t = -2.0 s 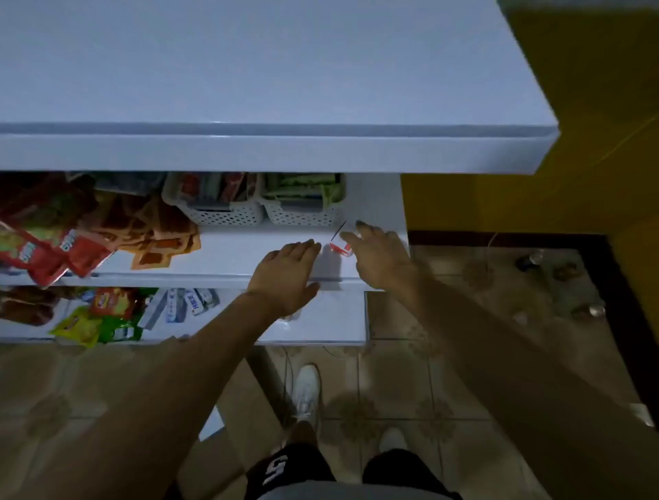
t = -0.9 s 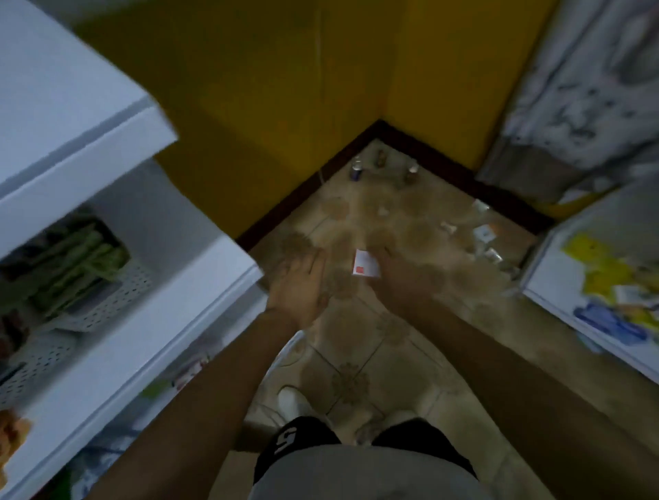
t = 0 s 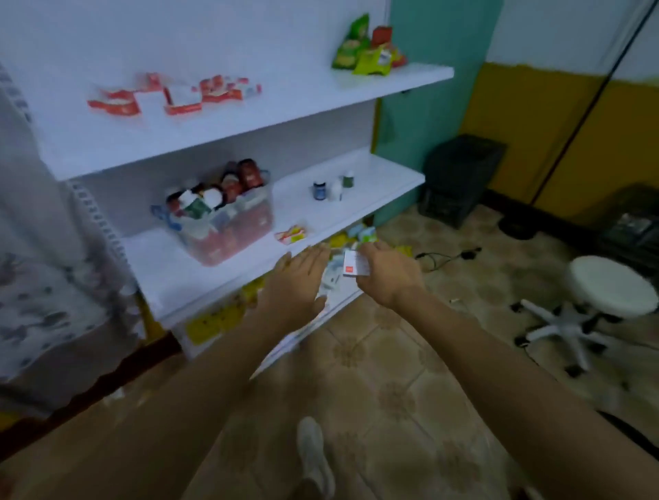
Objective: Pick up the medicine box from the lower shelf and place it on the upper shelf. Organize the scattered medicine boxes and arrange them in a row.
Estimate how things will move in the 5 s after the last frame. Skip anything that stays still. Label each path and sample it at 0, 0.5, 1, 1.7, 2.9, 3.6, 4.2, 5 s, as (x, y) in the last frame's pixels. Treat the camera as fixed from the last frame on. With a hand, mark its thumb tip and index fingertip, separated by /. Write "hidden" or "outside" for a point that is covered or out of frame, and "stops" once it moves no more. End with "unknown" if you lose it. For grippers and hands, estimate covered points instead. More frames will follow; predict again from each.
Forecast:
white and red medicine box: (355, 264) (377, 106) (355, 65) (337, 75) (308, 68) stops
white and red medicine box: hidden (241, 94) (241, 94) (241, 94) (241, 94) (241, 94) (245, 91) (298, 42)
left hand: (320, 302)/(321, 256) (351, 120)/(351, 78) (331, 80)/(320, 60) (337, 75)/(319, 63) (320, 74)/(308, 66) (289, 65)/(276, 55) (252, 91)/(234, 80) (301, 54)/(287, 21)
right hand: (359, 272)/(362, 248) (375, 106)/(378, 88) (357, 67)/(357, 49) (342, 73)/(333, 61) (312, 72)/(305, 62) (284, 64)/(276, 61) (252, 94)/(237, 84) (296, 26)/(292, 45)

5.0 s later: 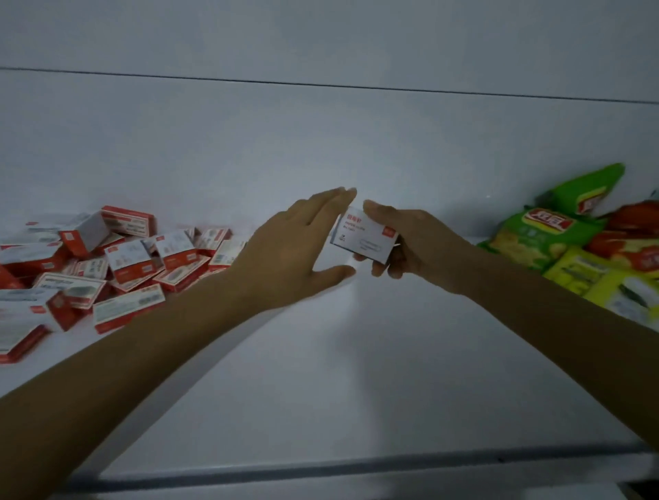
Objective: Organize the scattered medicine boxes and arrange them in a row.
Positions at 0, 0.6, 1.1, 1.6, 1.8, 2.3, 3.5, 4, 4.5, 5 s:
white and red medicine box: (364, 235) (445, 249) (443, 270) (389, 247) (395, 237) (399, 236) stops
flat red-bordered medicine box: (222, 289) (222, 289) (222, 289) (222, 289) (222, 289) (222, 289) hidden (191, 293) (195, 274) (180, 239)
left hand: (355, 266)/(350, 189) (440, 265)/(429, 195) (440, 285)/(420, 234) (406, 268)/(379, 225) (402, 271)/(384, 229) (406, 271)/(390, 233) (299, 311)/(287, 259) (138, 344)/(144, 285) (185, 286)/(191, 231) (171, 246)/(198, 234)
right hand: (366, 205)/(352, 233) (447, 243)/(448, 244) (454, 265)/(451, 248) (396, 259)/(389, 240) (402, 249)/(398, 233) (405, 253)/(409, 223) (312, 290)/(299, 257) (174, 313)/(181, 269) (210, 290)/(213, 249) (198, 259)/(207, 210)

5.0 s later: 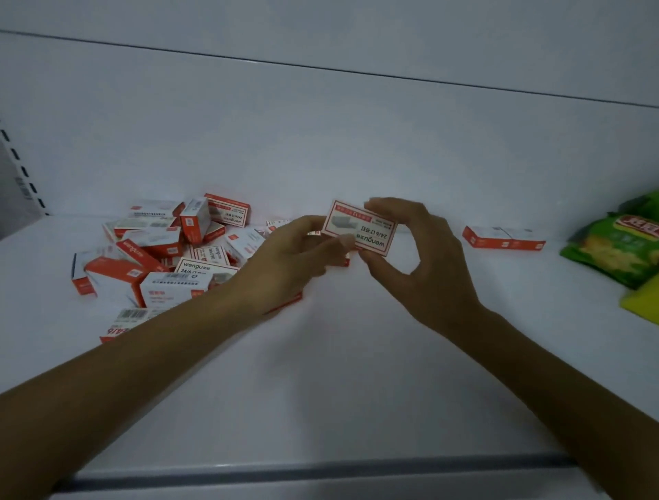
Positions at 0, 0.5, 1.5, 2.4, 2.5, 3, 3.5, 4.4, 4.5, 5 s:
flat red-bordered medicine box: (359, 228) (409, 201) (474, 249) (455, 239) (448, 233) stops
flat red-bordered medicine box: (266, 293) (266, 293) (266, 293) (266, 293) (266, 293) (266, 293) (266, 293) (293, 301) (322, 276) (486, 189)
left hand: (352, 235)/(354, 224) (398, 192)/(407, 194) (482, 270)/(450, 215) (466, 277)/(437, 233) (467, 277)/(439, 232) (448, 271)/(424, 227) (325, 300)/(299, 249) (309, 323)/(286, 267) (329, 310)/(306, 248) (493, 202)/(474, 162)
right hand: (361, 249)/(372, 201) (422, 240)/(446, 189) (484, 248)/(477, 237) (447, 248)/(440, 248) (440, 243)/(434, 241) (422, 235)/(417, 221) (310, 287)/(296, 259) (298, 321)/(292, 290) (329, 301)/(315, 261) (504, 211)/(498, 157)

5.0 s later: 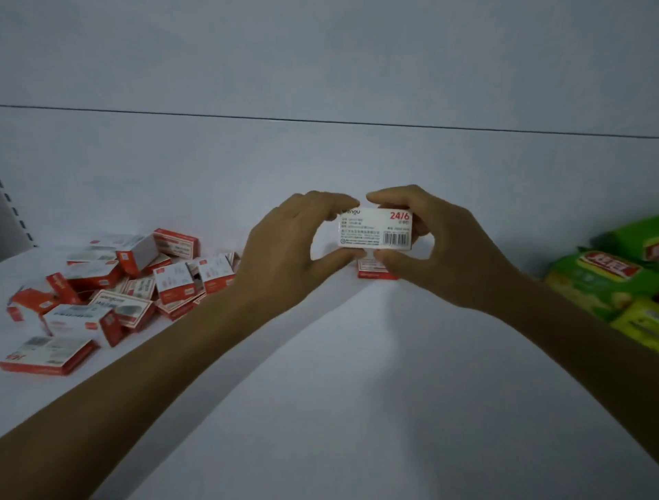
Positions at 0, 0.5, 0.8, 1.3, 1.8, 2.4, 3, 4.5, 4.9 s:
flat red-bordered medicine box: (375, 229) (385, 248) (370, 250) (357, 249) (357, 243) (359, 251) (350, 299) (343, 265) (342, 266)
left hand: (361, 244)/(353, 204) (382, 268)/(362, 215) (370, 257)/(391, 257) (342, 251)/(360, 244) (352, 260)/(364, 253) (342, 256)/(353, 249) (336, 280)/(322, 248) (335, 300)/(332, 281) (309, 314)/(307, 282)
right hand: (373, 254)/(368, 200) (399, 251)/(397, 244) (375, 261)/(384, 249) (390, 262)/(397, 250) (369, 252)/(359, 252) (360, 271)/(369, 220) (340, 311)/(344, 281) (331, 293)/(342, 272) (313, 296)/(313, 276)

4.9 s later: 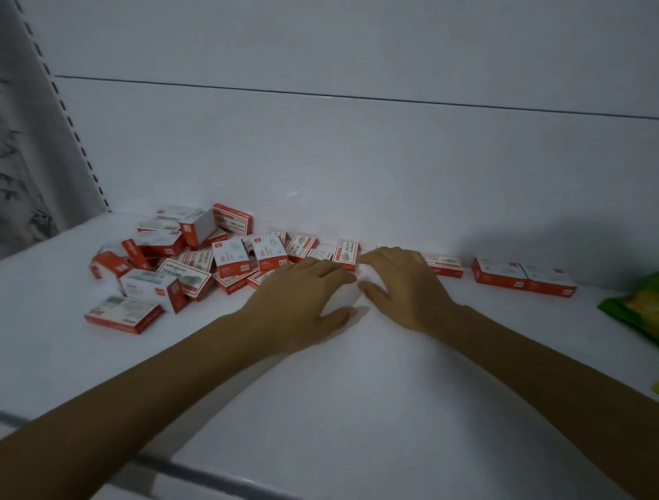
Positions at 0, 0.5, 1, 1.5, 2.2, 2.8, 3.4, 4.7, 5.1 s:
flat red-bordered medicine box: (321, 254) (286, 321) (295, 279) (287, 266) (346, 271) (422, 287) (445, 309) (438, 283) (446, 281)
left hand: (361, 305)/(358, 271) (306, 333)/(312, 288) (283, 259)/(299, 261) (286, 262)/(299, 259) (313, 290)/(320, 253) (419, 282)/(428, 264) (421, 312)/(422, 273) (411, 302)/(410, 266) (328, 280)/(328, 243)
right hand: (361, 285)/(362, 264) (303, 318)/(297, 313) (304, 295)/(317, 250) (292, 280)/(311, 245) (341, 288)/(369, 263) (438, 257)/(445, 244) (471, 287)/(480, 298) (432, 293)/(422, 282) (331, 269)/(340, 247)

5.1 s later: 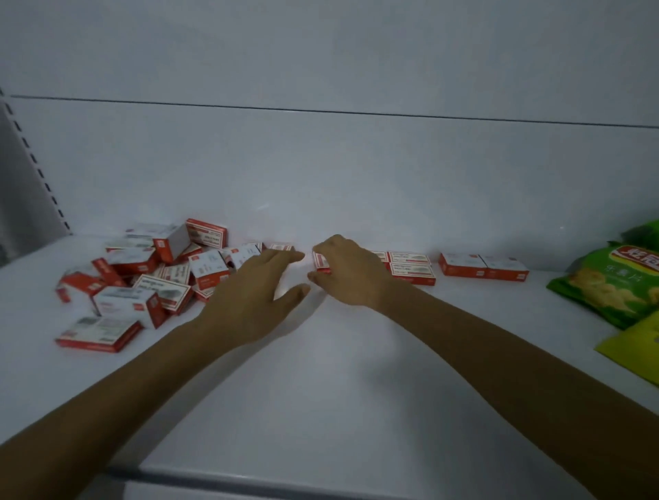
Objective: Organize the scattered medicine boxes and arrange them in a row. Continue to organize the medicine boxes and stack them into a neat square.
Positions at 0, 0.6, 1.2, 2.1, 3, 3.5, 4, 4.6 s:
flat red-bordered medicine box: (321, 260) (328, 278) (383, 263) (371, 272) stops
left hand: (309, 280)/(306, 245) (302, 277)/(302, 245) (365, 263)/(369, 242) (377, 284)/(376, 262) (385, 294)/(379, 261) (384, 295)/(379, 260) (377, 295)/(369, 255) (153, 322)/(170, 299)
right hand: (310, 272)/(317, 251) (318, 296)/(327, 259) (392, 283)/(398, 244) (409, 286)/(407, 266) (404, 283)/(411, 259) (401, 282)/(409, 260) (384, 271)/(395, 244) (172, 279)/(185, 256)

